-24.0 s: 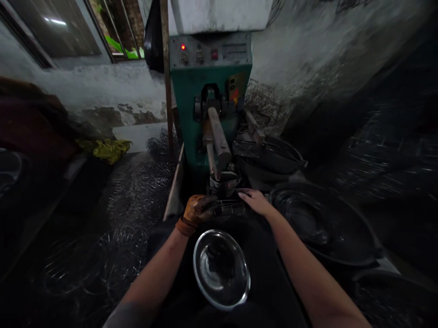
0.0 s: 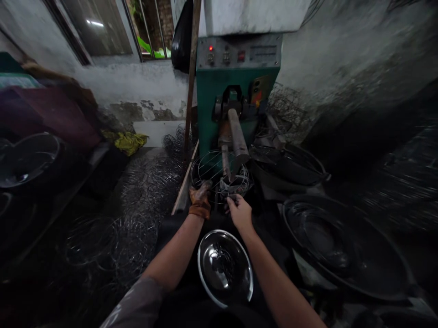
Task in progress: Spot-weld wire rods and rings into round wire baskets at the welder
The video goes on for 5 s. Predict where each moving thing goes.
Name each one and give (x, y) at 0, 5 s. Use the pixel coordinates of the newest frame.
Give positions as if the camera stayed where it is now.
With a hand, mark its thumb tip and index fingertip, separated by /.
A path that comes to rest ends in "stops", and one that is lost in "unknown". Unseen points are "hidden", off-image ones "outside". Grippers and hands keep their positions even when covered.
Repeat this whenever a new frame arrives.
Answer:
right hand: (227, 195)/(227, 199) (230, 187)/(231, 188)

